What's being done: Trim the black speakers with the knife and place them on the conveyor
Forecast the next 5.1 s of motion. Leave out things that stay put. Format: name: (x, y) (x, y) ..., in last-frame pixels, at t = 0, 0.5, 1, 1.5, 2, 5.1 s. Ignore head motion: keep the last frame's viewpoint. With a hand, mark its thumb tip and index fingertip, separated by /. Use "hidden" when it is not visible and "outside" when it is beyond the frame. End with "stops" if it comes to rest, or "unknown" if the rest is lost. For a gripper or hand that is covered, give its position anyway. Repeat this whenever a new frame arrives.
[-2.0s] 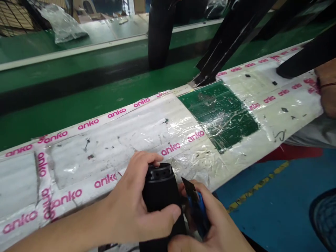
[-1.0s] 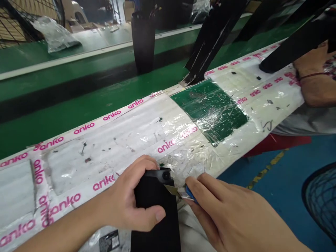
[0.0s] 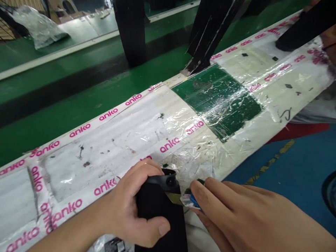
black cylindrical speaker: (161, 213) (161, 213) (161, 212) (161, 212) (161, 212) outside
black cylindrical speaker: (131, 31) (131, 31) (131, 31) (131, 31) (131, 31) outside
left hand: (175, 238)/(169, 183) (173, 237)/(167, 187) (172, 233)/(165, 189) (172, 236)/(166, 186) (170, 233)/(167, 189) (80, 20)/(65, 8)
right hand: (214, 209)/(192, 197) (221, 214)/(190, 193) (219, 203)/(201, 202) (219, 209)/(191, 192) (218, 203)/(192, 190) unknown

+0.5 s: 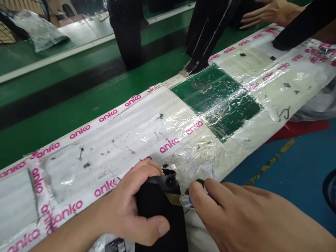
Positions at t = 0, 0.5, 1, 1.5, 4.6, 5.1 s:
black cylindrical speaker: (161, 213) (161, 213) (161, 213) (161, 213) outside outside
black cylindrical speaker: (127, 34) (127, 34) (127, 34) (127, 34) outside (149, 203)
blue utility knife: (190, 202) (197, 197) (192, 200) (190, 197) hidden hidden
left hand: (173, 237)/(167, 187) (172, 234)/(165, 189) (172, 236)/(165, 187) (170, 234)/(167, 189) (80, 23)/(65, 12) (161, 229)/(137, 167)
right hand: (222, 213)/(190, 193) (219, 203)/(201, 202) (219, 209)/(191, 193) (218, 203)/(192, 190) unknown

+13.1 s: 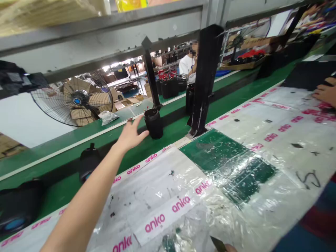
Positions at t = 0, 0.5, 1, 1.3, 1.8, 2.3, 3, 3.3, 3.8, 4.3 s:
black cylindrical speaker: (154, 123) (151, 145) outside outside outside outside outside outside outside outside
left hand: (143, 130)/(139, 123) (154, 148)/(141, 134) outside/(170, 223) outside/(172, 225) outside/(174, 223) outside/(172, 223) outside/(174, 226) outside/(176, 233) outside/(181, 237) outside/(169, 233)

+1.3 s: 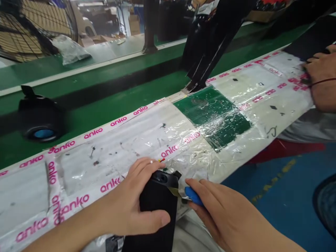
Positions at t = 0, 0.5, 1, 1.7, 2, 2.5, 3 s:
black cylindrical speaker: (154, 211) (158, 202) (158, 199) (159, 200) (160, 202) (161, 214) (158, 212)
left hand: (169, 221)/(166, 167) (169, 220)/(169, 166) (167, 220)/(166, 166) (168, 221)/(168, 168) (165, 228)/(169, 172) (173, 218)/(174, 175) (167, 207)/(162, 173)
right hand: (195, 199)/(185, 185) (202, 198)/(186, 186) (203, 195)/(186, 184) (207, 198)/(186, 186) (211, 209)/(188, 197) (227, 218)/(204, 215) unknown

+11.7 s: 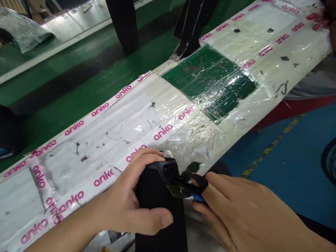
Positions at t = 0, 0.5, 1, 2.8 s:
black cylindrical speaker: (161, 204) (161, 204) (161, 203) (151, 217)
blue utility knife: (196, 196) (198, 200) (198, 199) (220, 196)
left hand: (172, 223)/(168, 160) (171, 227)/(168, 160) (173, 230)/(169, 159) (155, 218)/(154, 166)

